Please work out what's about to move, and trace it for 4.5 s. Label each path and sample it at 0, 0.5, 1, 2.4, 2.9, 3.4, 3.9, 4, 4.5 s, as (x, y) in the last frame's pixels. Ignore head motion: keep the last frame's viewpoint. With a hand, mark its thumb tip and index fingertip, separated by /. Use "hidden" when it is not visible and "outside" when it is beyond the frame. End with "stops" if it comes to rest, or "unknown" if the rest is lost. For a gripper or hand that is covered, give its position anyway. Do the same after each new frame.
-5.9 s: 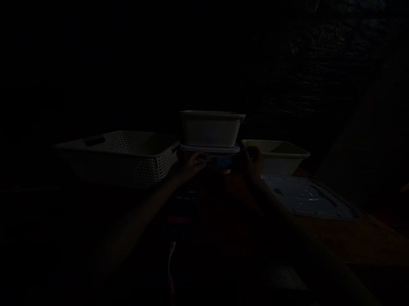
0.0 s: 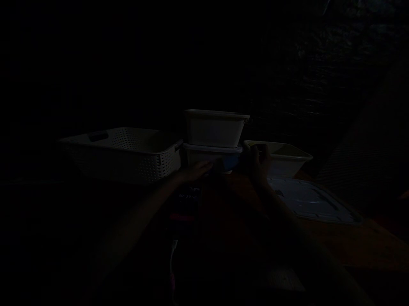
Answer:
small plastic bottle with blue cap and label: (229, 162) (226, 158) (219, 162) (221, 169) stops
left hand: (213, 165)/(214, 170) (208, 156)/(206, 153) (204, 147)/(204, 145) (216, 164)/(215, 157) (216, 164)/(214, 158) (216, 164)/(215, 158) (216, 165)/(215, 156) (216, 165)/(215, 156) (217, 171)/(214, 159)

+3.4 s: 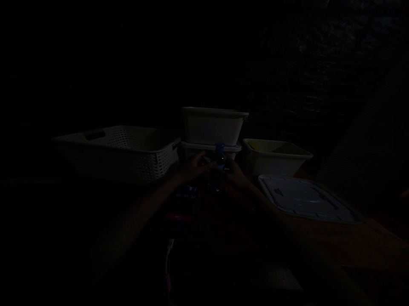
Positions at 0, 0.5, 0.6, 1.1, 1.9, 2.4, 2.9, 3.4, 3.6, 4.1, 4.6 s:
small plastic bottle with blue cap and label: (219, 168) (219, 168) (219, 168) (218, 169) (217, 167) (218, 167) (218, 166) (218, 166) (217, 167) (221, 163) (241, 156)
left hand: (215, 163)/(213, 156) (214, 163)/(214, 155) (214, 163)/(214, 155) (216, 169)/(212, 157) (216, 171)/(212, 155) (217, 171)/(213, 157) (215, 175)/(213, 156) (212, 182)/(215, 171) (211, 181)/(213, 175) (202, 160)/(206, 153) (198, 158)/(206, 148)
right hand: (214, 169)/(216, 153) (214, 168)/(216, 153) (214, 168)/(216, 153) (215, 169)/(218, 153) (214, 170)/(217, 153) (214, 170)/(217, 152) (214, 169)/(218, 152) (213, 175)/(215, 158) (212, 174)/(213, 161) (215, 166)/(221, 151) (238, 149)/(237, 146)

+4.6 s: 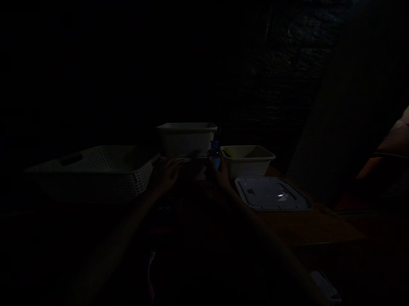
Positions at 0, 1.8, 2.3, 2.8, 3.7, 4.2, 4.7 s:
left hand: (178, 170)/(185, 160) (178, 172)/(184, 160) (179, 172)/(184, 160) (179, 172)/(184, 160) (183, 171)/(190, 168) (131, 176)/(131, 171) (108, 204)/(118, 197)

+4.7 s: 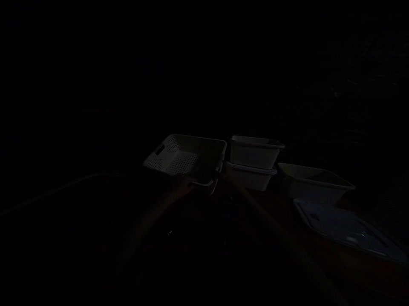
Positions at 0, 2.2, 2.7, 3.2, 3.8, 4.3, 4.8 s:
white spray trigger head with tube: hidden (202, 160) (222, 155) (268, 163) (260, 177) stops
left hand: (194, 186)/(199, 183) (189, 161)/(190, 161) (207, 161)/(207, 162) (261, 177)/(258, 182) (252, 174)/(254, 171) (250, 178)/(252, 174) (253, 180)/(253, 173)

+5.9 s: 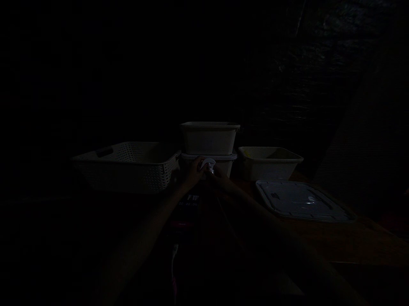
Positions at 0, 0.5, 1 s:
left hand: (207, 165)/(207, 161) (206, 162)/(206, 159) (204, 159)/(205, 150)

